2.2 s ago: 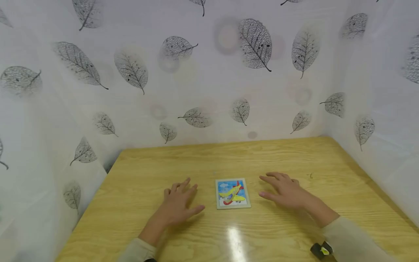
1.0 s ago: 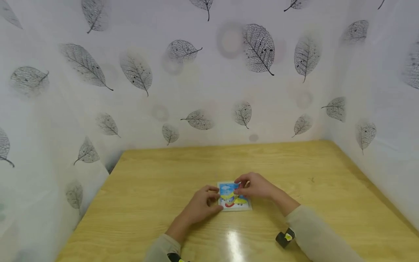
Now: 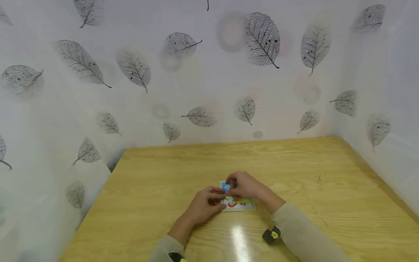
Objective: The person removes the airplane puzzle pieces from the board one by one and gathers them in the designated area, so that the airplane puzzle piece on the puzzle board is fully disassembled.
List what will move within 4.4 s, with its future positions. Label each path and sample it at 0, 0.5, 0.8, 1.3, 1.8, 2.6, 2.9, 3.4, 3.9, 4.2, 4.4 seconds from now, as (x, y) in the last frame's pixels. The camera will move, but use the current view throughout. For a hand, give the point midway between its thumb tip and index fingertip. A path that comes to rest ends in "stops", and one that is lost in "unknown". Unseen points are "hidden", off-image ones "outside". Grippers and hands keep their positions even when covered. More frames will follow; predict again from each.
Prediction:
blue sky puzzle piece with cloud: (226, 187) (226, 187) (225, 187) (226, 187) (227, 185) (235, 180) (242, 180) (253, 178) stops
right hand: (226, 190) (226, 189) (226, 191) (224, 188) (225, 187) (237, 178) (243, 178) (253, 178) stops

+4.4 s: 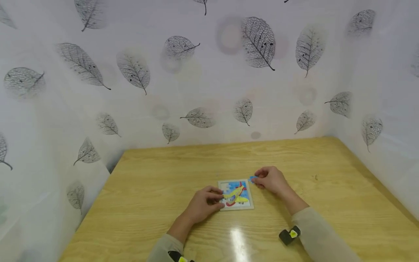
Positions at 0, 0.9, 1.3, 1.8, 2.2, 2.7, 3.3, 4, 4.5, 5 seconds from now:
blue sky puzzle edge piece: (234, 185) (234, 185) (234, 185) (234, 185) (232, 184) (232, 185) (233, 185) (244, 181) (255, 177) (265, 178)
right hand: (254, 179) (242, 178) (230, 183) (225, 187) (225, 186) (231, 183) (233, 183) (245, 179) (255, 176) (265, 177)

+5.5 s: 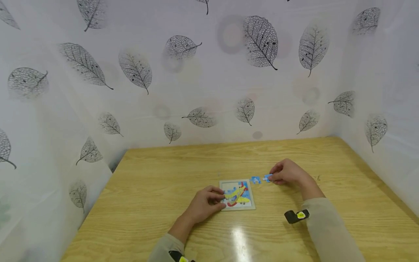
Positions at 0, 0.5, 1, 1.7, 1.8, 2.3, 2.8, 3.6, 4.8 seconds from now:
puzzle piece with red airplane tail: (244, 185) (244, 185) (244, 185) (244, 185) (244, 185) (244, 185) (245, 185) (248, 182) (260, 180)
right hand: (270, 178) (269, 179) (264, 175) (249, 178) (248, 180) (241, 187) (239, 189) (243, 183) (262, 178)

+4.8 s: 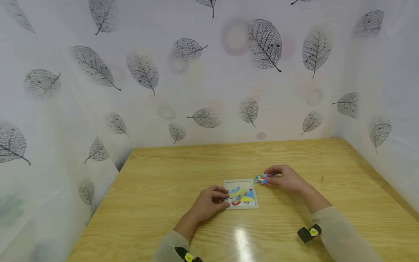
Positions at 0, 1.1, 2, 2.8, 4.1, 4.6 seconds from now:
puzzle piece with red airplane tail: (264, 180) (283, 175) (285, 177) hidden (286, 177) (286, 177)
right hand: (265, 178) (286, 174) (287, 177) (277, 176) (247, 184) (237, 188)

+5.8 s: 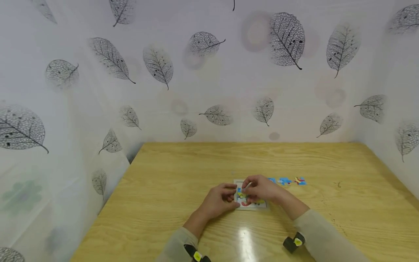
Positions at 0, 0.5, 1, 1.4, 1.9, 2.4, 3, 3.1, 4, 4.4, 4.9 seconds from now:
blue and yellow wing puzzle piece: (241, 194) (243, 193) (254, 193) (266, 193) (272, 192) stops
right hand: (242, 191) (245, 189) (257, 192) (268, 192) (273, 192) (275, 193) (272, 190) (271, 190) (254, 191) (251, 191) (250, 190)

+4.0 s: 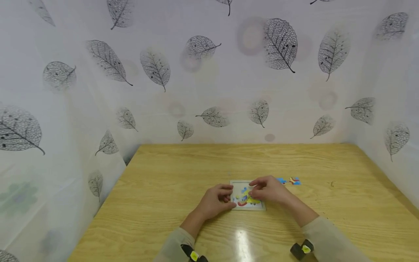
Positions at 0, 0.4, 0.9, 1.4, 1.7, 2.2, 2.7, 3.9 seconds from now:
yellow fuselage puzzle piece: (246, 194) (246, 194) (246, 194) (251, 194) (254, 195) (263, 193) (275, 191) (280, 192)
right hand: (249, 190) (246, 190) (246, 189) (252, 191) (254, 191) (266, 189) (279, 188) (284, 190)

